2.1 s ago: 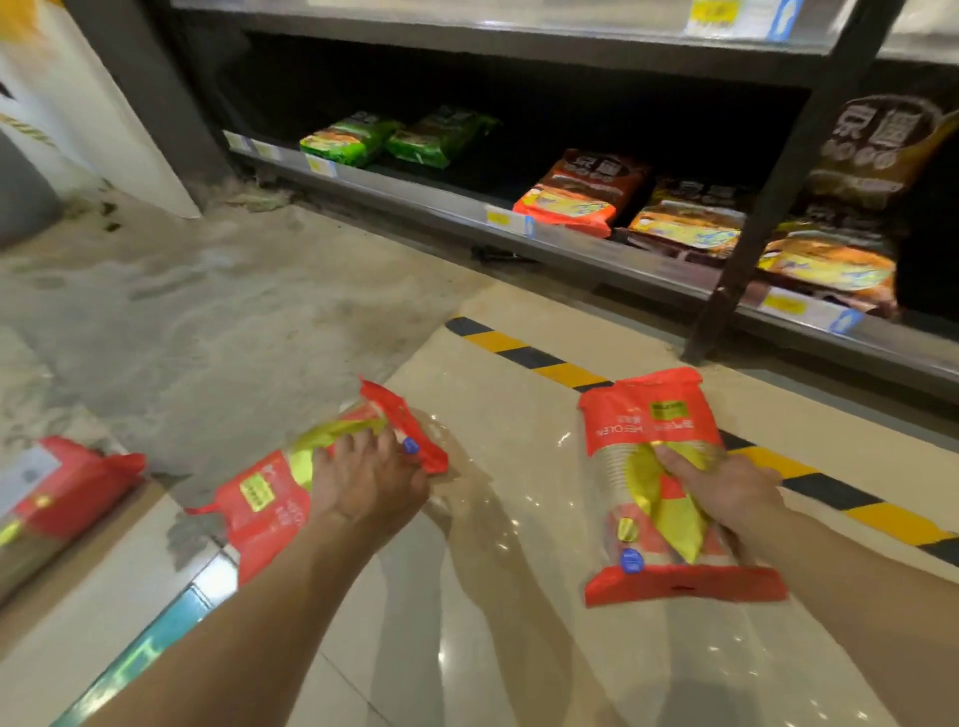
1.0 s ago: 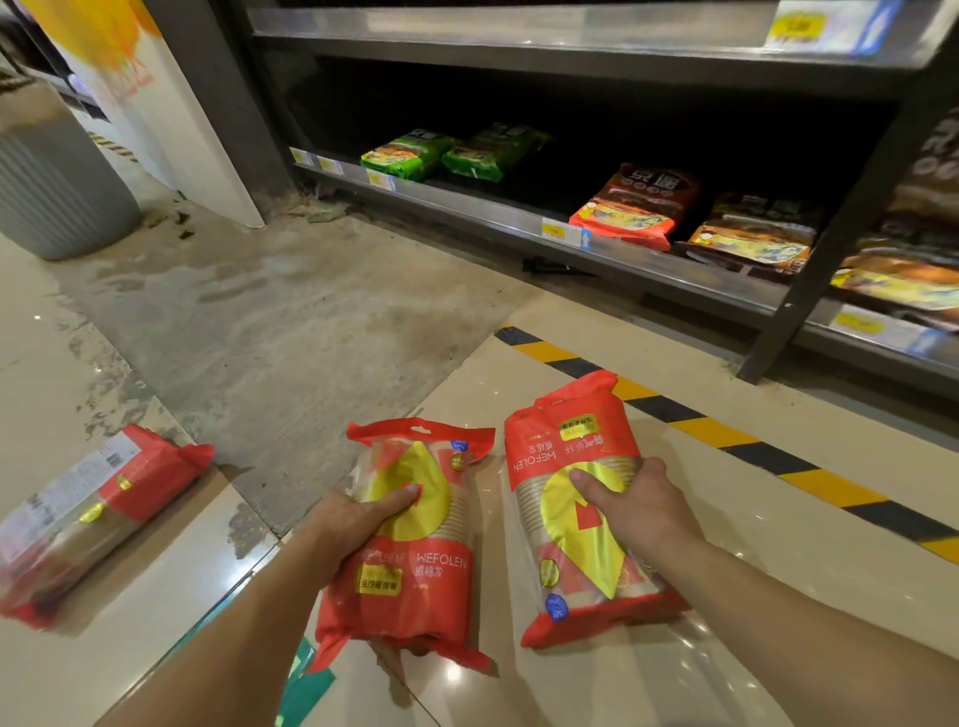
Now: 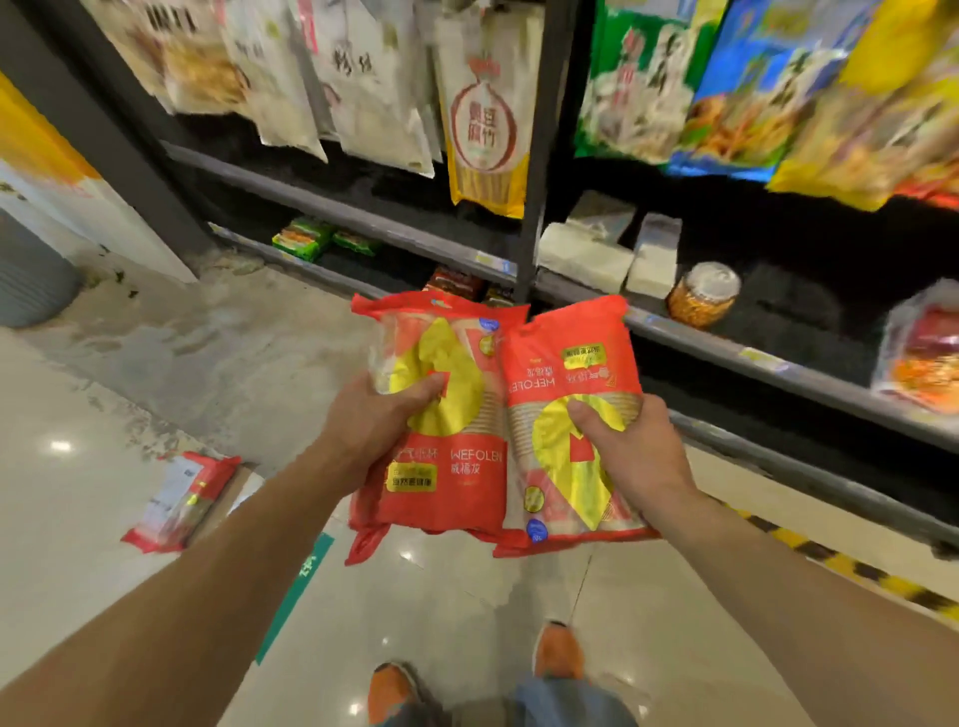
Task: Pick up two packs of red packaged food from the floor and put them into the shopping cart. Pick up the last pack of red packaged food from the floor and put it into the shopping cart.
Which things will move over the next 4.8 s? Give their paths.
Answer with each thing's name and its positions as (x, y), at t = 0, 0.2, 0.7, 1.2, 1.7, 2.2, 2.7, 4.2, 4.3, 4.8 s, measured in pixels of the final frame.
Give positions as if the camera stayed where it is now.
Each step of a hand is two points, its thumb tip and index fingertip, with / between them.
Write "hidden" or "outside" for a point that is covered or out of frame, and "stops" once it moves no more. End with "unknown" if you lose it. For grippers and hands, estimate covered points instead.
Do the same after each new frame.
red noodle pack with gold emblem: (437, 418) (501, 393) hidden hidden hidden hidden hidden hidden hidden hidden
red noodle pack with gold emblem: (577, 427) (856, 475) hidden hidden hidden hidden hidden hidden hidden hidden
left hand: (445, 384)/(426, 384) (546, 325)/(507, 331) unknown
right hand: (574, 395)/(618, 401) (818, 389)/(871, 415) unknown

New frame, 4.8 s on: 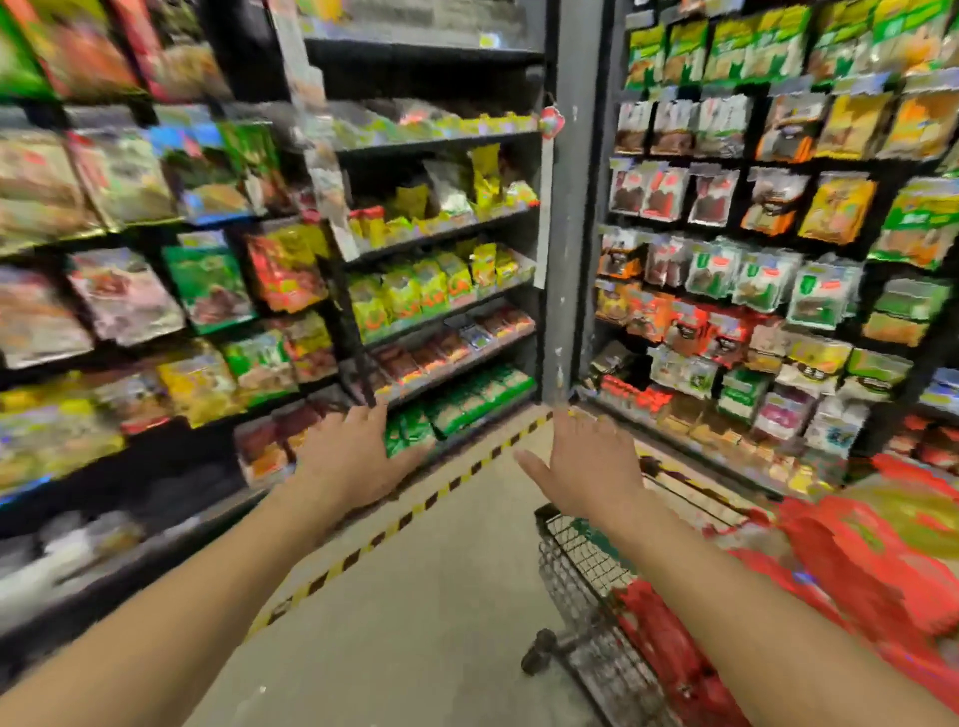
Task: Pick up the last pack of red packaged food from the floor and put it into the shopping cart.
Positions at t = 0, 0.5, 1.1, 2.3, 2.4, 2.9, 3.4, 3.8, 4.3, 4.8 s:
left hand: (434, 439)/(385, 404) outside unknown
right hand: (517, 445)/(563, 407) outside unknown

